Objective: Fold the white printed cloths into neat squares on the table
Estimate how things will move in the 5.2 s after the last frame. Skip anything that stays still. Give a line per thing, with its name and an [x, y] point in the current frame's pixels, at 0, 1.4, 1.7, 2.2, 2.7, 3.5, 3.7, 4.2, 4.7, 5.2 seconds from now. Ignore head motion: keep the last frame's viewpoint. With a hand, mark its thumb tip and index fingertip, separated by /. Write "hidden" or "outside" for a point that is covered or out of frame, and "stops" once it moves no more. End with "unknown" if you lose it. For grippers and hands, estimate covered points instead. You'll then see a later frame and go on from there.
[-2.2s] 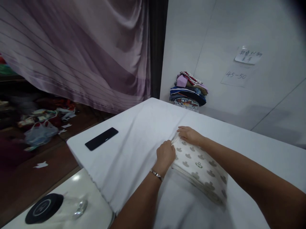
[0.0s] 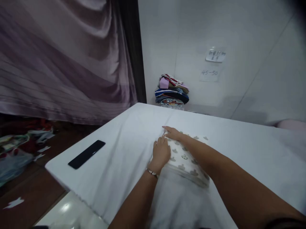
folded white printed cloth: [188, 155] [204, 157] [223, 166] [224, 169] [229, 168] [224, 165] [225, 166] stops
right hand: [166, 136]/[163, 128] [225, 159]/[228, 145] [254, 171]/[249, 163] [277, 206]/[265, 187] [204, 192]/[201, 183] [199, 192]/[195, 186] [199, 194]/[195, 184] [199, 176]/[202, 179] [197, 177]/[201, 181] [201, 177]/[201, 180]

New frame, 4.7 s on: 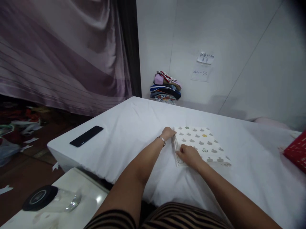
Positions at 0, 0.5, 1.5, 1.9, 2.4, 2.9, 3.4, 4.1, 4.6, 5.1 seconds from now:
left hand: [176, 132]/[173, 134] [177, 133]/[174, 134] [175, 129]/[172, 132] [174, 129]/[172, 132] [182, 128]/[178, 124] [186, 134]/[182, 128] [186, 134]/[182, 128] [186, 136]/[183, 129] [194, 149]/[190, 140] [200, 156]/[197, 145]
right hand: [179, 151]/[181, 153] [182, 150]/[181, 152] [175, 156]/[175, 154] [179, 158]/[176, 157] [177, 158]/[174, 156] [205, 169]/[199, 161] [222, 161]/[223, 152] [229, 161]/[224, 152] [227, 161]/[224, 152] [227, 155]/[228, 142]

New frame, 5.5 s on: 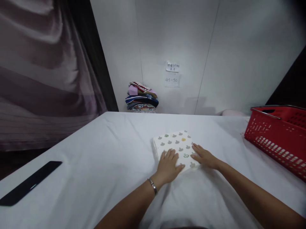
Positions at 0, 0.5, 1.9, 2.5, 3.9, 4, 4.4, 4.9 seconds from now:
folded white printed cloth: [178, 150] [179, 154] [188, 147] stops
left hand: [184, 164]/[179, 154] [170, 143]/[164, 137] [172, 158]/[173, 157] [172, 155]/[172, 159] [167, 156]/[168, 158] [166, 156]/[168, 158] [165, 158]/[168, 158] [176, 150]/[176, 146]
right hand: [192, 155]/[191, 146] [178, 139]/[180, 132] [191, 163]/[189, 164] [193, 165]/[191, 169] [193, 168]/[188, 168] [193, 169]/[187, 168] [197, 174]/[187, 168] [196, 176]/[186, 169]

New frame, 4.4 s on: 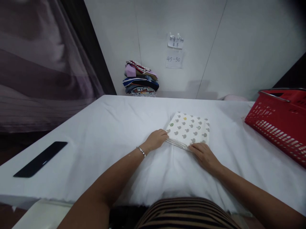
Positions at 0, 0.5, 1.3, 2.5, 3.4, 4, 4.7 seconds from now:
folded white printed cloth: [189, 130] [189, 131] [188, 132] [188, 131] [172, 123] stops
left hand: [166, 138]/[169, 139] [177, 131]/[177, 128] [180, 128]/[176, 122] [175, 122]/[170, 124] [159, 128]/[153, 124] [160, 132]/[155, 127] [165, 128]/[160, 122]
right hand: [196, 152]/[187, 147] [195, 154]/[186, 148] [191, 131]/[195, 126] [200, 136]/[206, 126] [193, 131]/[194, 133] [189, 134]/[194, 139] [177, 127]/[180, 121]

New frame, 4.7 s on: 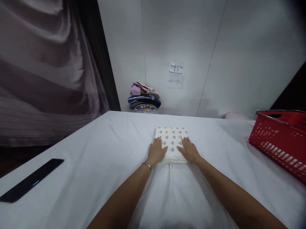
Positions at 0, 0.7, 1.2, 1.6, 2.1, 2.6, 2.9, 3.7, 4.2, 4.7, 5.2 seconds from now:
folded white printed cloth: [172, 143] [173, 144] [174, 145] [174, 145] [173, 144] [177, 149] [175, 151] [176, 148] stops
left hand: [166, 148]/[161, 141] [165, 138]/[161, 133] [166, 132]/[161, 128] [166, 132]/[162, 128] [158, 149]/[154, 147] [164, 158]/[158, 157] [162, 168]/[160, 168] [163, 171]/[161, 172] [164, 170]/[161, 167] stops
right hand: [179, 147]/[182, 141] [177, 136]/[180, 131] [177, 136]/[180, 131] [179, 134]/[183, 130] [188, 151]/[193, 144] [194, 156]/[193, 149] [172, 167]/[168, 166] [170, 167]/[165, 166] stops

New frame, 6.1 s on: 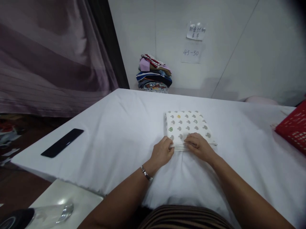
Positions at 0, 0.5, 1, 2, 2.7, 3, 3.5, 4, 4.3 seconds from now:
left hand: [171, 148]/[173, 147] [172, 148]/[172, 147] [171, 148]/[172, 147] [175, 147]/[177, 145] [174, 146]/[175, 147] [174, 147]/[175, 147] [179, 147]/[182, 143] [179, 147]/[182, 147] [179, 147]/[181, 146]
right hand: [186, 144]/[183, 144] [187, 143]/[185, 146] [187, 145]/[185, 147] [188, 147]/[184, 147] [192, 147]/[187, 145] [192, 145]/[188, 145] [190, 146]/[189, 147] [220, 148]/[215, 143] [216, 145]/[210, 142]

